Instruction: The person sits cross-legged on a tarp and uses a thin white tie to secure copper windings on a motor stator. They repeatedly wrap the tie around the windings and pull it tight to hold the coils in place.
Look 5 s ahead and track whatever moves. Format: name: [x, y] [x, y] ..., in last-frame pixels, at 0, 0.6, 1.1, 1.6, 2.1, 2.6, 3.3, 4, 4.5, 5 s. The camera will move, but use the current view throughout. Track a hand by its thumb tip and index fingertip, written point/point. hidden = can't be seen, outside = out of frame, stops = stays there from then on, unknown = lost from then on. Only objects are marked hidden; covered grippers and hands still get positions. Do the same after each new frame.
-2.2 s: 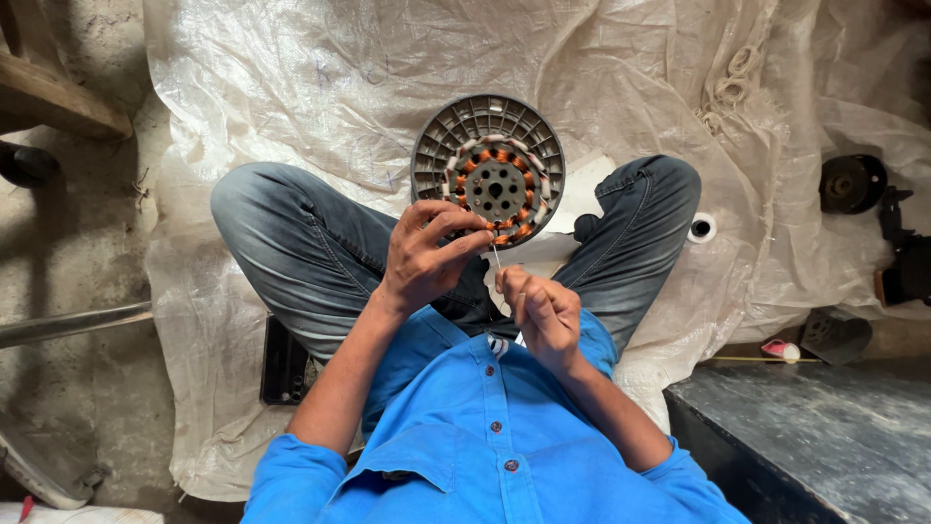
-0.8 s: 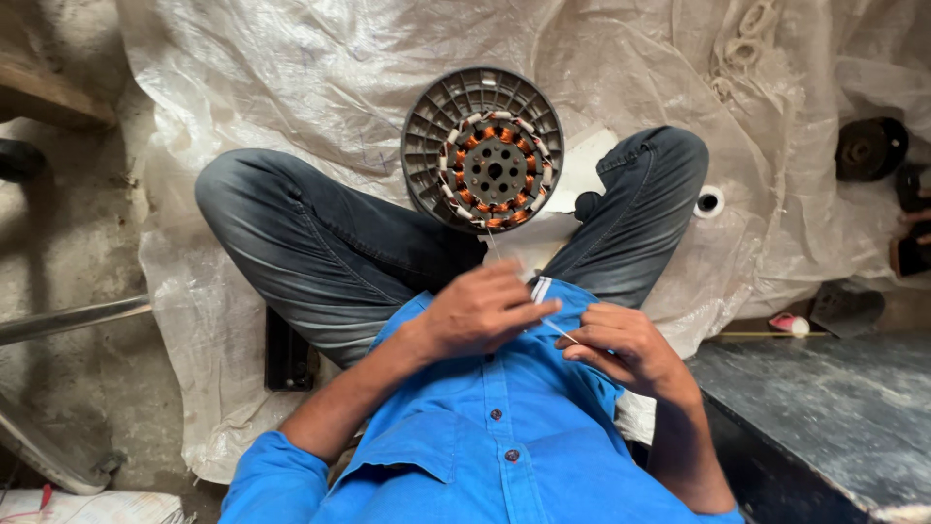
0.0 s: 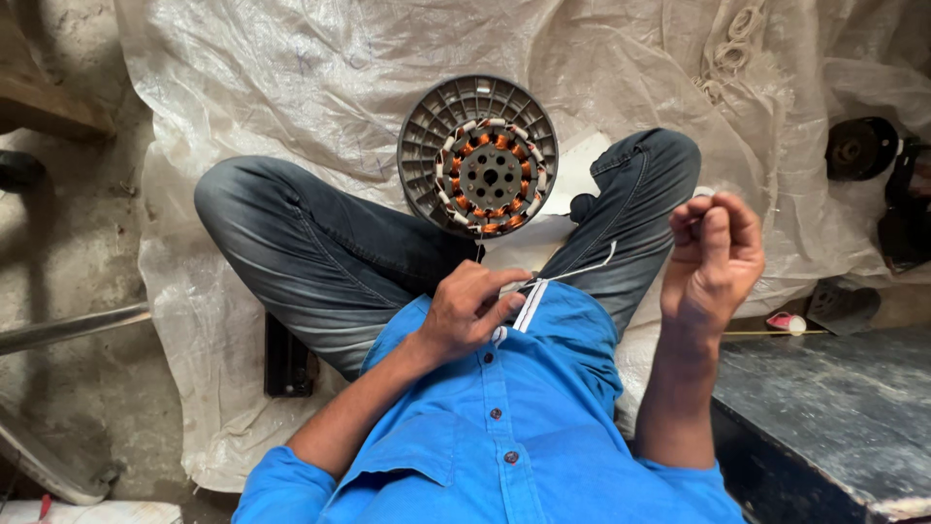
thin white tie string: [564, 274] [506, 276] [506, 274] [492, 261] [500, 244] [485, 235] [480, 227] [448, 248] [471, 251] [517, 233]
left hand: [522, 304]/[525, 281] [495, 281]/[498, 274] [490, 275]/[489, 273] [483, 268]/[485, 270] [478, 266]/[479, 259] [486, 245]/[480, 231] [488, 244]/[486, 234] [454, 257]/[472, 256] [447, 225]/[472, 223] [474, 241]/[474, 215]
right hand: [721, 214]/[721, 197] [514, 262]/[510, 248] [516, 265]/[517, 255] [509, 259]/[517, 252] [513, 205]/[522, 201] [490, 200]/[496, 191] [484, 212]/[485, 191] [487, 270]/[482, 259] [477, 248]/[478, 234] [486, 257]/[491, 245]

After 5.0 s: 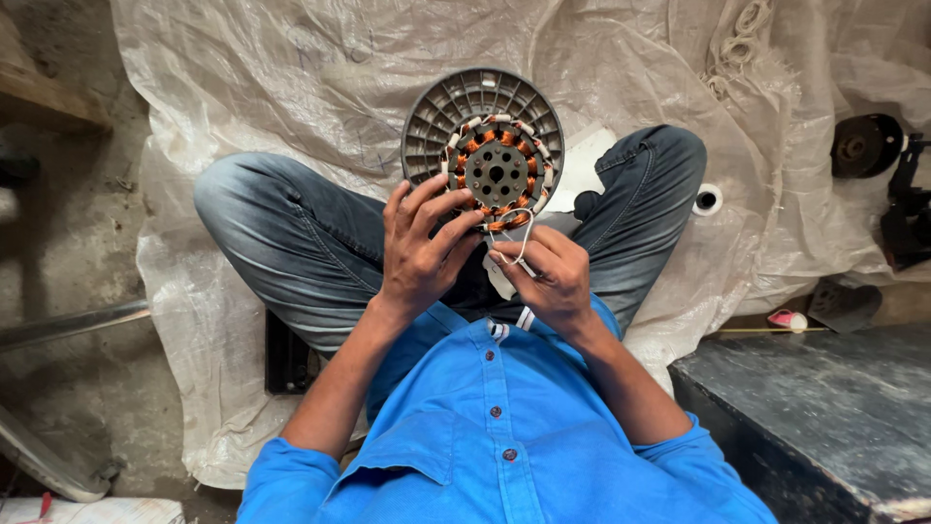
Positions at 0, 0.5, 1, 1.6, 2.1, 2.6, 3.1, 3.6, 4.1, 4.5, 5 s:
thin white tie string: [524, 233] [498, 209] [503, 202] [526, 260] [494, 240] [486, 260] [491, 273] [501, 248] [501, 245] [518, 306] [563, 290]
left hand: [479, 240]/[480, 214] [480, 239]/[475, 222] [480, 241]/[489, 228] [480, 239]/[486, 226] [483, 241]/[486, 226] [481, 241]/[487, 228] [473, 237]/[485, 229] [492, 235]/[492, 226] [491, 230]/[491, 221] [513, 303]/[528, 277] [525, 312]/[533, 296]
right hand: [492, 257]/[497, 245] [492, 217]/[488, 206] [496, 216]/[499, 202] [573, 309]/[571, 303] [489, 257]/[494, 243] [483, 291]/[472, 279] [480, 321]/[470, 306] [510, 310]/[498, 319] [484, 330]/[486, 325] [537, 346]/[535, 338] [615, 267]/[607, 265]

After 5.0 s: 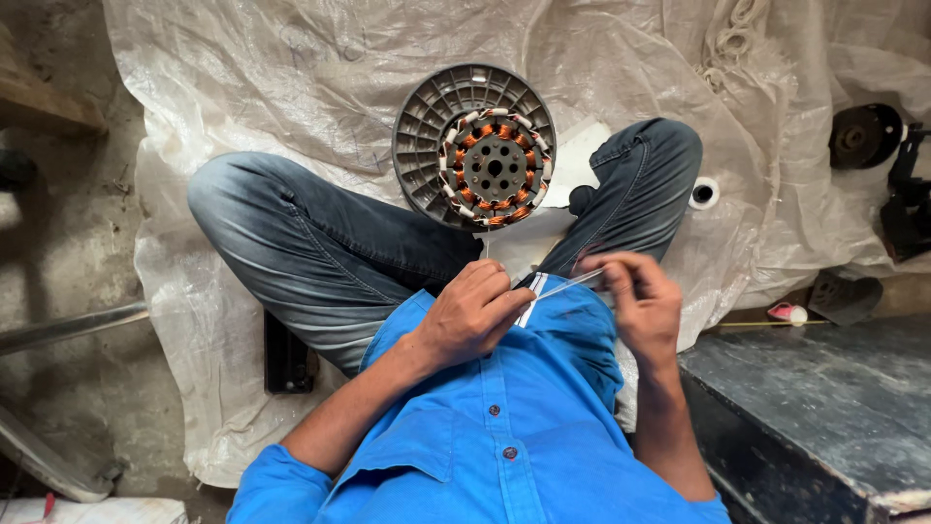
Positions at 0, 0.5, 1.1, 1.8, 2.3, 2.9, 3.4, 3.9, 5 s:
thin white tie string: [560, 287] [535, 279] [514, 264] [509, 279] [520, 278] [514, 243] [507, 238] [485, 261] [469, 232]
left hand: [522, 309]/[529, 292] [522, 296]/[523, 280] [504, 273]/[497, 250] [528, 294]/[520, 278] [500, 272]/[500, 270] [488, 265]/[487, 263] [495, 262]/[488, 252] [497, 245]/[489, 229] [481, 259]/[493, 248]
right hand: [612, 263]/[603, 262] [640, 205]/[640, 189] [529, 271]/[531, 255] [501, 256]/[513, 245] [531, 263]/[536, 249] [532, 208]/[540, 206] [523, 190]/[533, 192] [504, 195]/[512, 186] [512, 258]/[512, 251]

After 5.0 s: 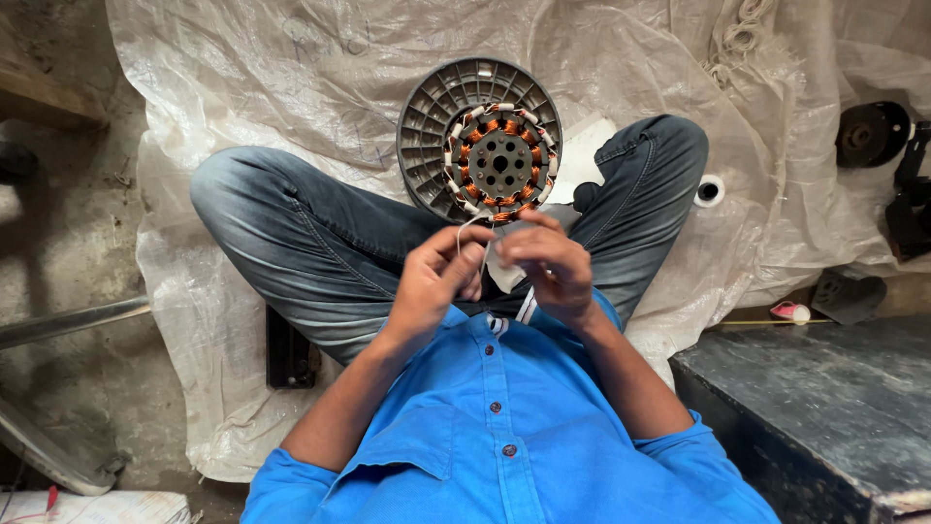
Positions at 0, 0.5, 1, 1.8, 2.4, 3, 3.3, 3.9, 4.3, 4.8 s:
thin white tie string: [468, 230] [491, 225] [489, 232] [499, 178] [509, 213] [489, 265] [501, 267] [508, 266] [496, 271] [487, 278]
left hand: [481, 257]/[493, 246] [477, 242]/[480, 227] [473, 213]/[477, 194] [486, 226]/[483, 214] [485, 227]/[487, 209] [482, 232]/[495, 218] [481, 230]/[494, 219] [477, 226]/[486, 218] [478, 232]/[490, 226] [477, 233]/[489, 229]
right hand: [513, 256]/[513, 250] [497, 248]/[509, 227] [494, 231]/[496, 221] [490, 200]/[496, 190] [526, 239]/[526, 234] [479, 357]/[478, 340] [510, 341]/[513, 342] [516, 338]/[531, 343] [484, 358]/[503, 353] [463, 363]/[485, 352]

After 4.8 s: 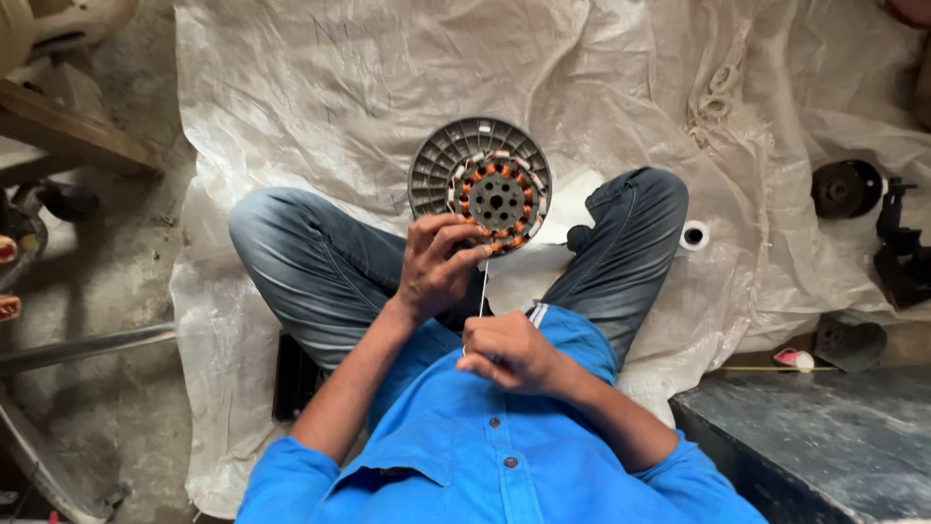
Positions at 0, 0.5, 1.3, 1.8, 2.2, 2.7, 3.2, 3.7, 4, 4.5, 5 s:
thin white tie string: [483, 288] [537, 305] [485, 252] [511, 287] [524, 282] [513, 262] [511, 259] [472, 243] [476, 243] [502, 264] [484, 243]
left hand: [475, 252]/[485, 247] [534, 315]/[532, 286] [533, 316]/[522, 289] [506, 291]/[498, 291] [506, 289]/[496, 293] [514, 297]/[502, 292] [514, 297]/[503, 290] [490, 270]/[487, 254] [484, 258]/[492, 245] [506, 319]/[507, 307] [462, 258]/[486, 260]
right hand: [460, 365]/[481, 357] [551, 327]/[528, 304] [505, 260]/[511, 236] [517, 300]/[521, 284] [542, 251]/[553, 248] [508, 224]/[519, 223] [506, 215]/[515, 215] [499, 215]/[504, 212] [496, 217]/[503, 209] [507, 273]/[504, 255] [525, 276]/[521, 267]

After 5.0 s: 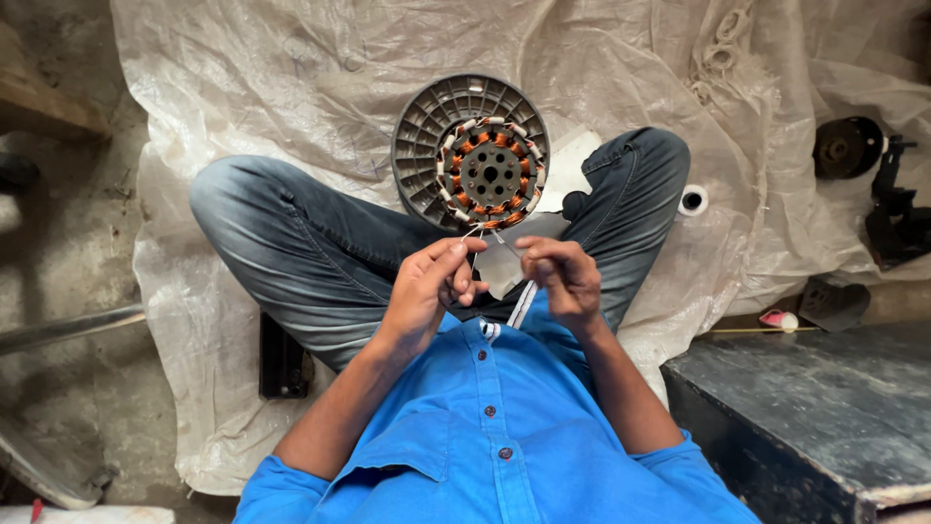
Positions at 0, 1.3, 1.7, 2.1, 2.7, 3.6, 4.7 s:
thin white tie string: [483, 230] [483, 192] [485, 184] [494, 254] [499, 251] [490, 257] [492, 244]
left hand: [460, 247]/[486, 248] [472, 236]/[466, 227] [471, 238]/[482, 220] [480, 234]/[483, 217] [477, 233]/[479, 216] [476, 238]/[486, 227] [473, 234]/[486, 221]
right hand: [527, 265]/[523, 257] [484, 230]/[488, 220] [476, 206]/[484, 200] [528, 273]/[505, 289] [523, 267]/[526, 237] [481, 290]/[481, 277] [490, 307]/[483, 309]

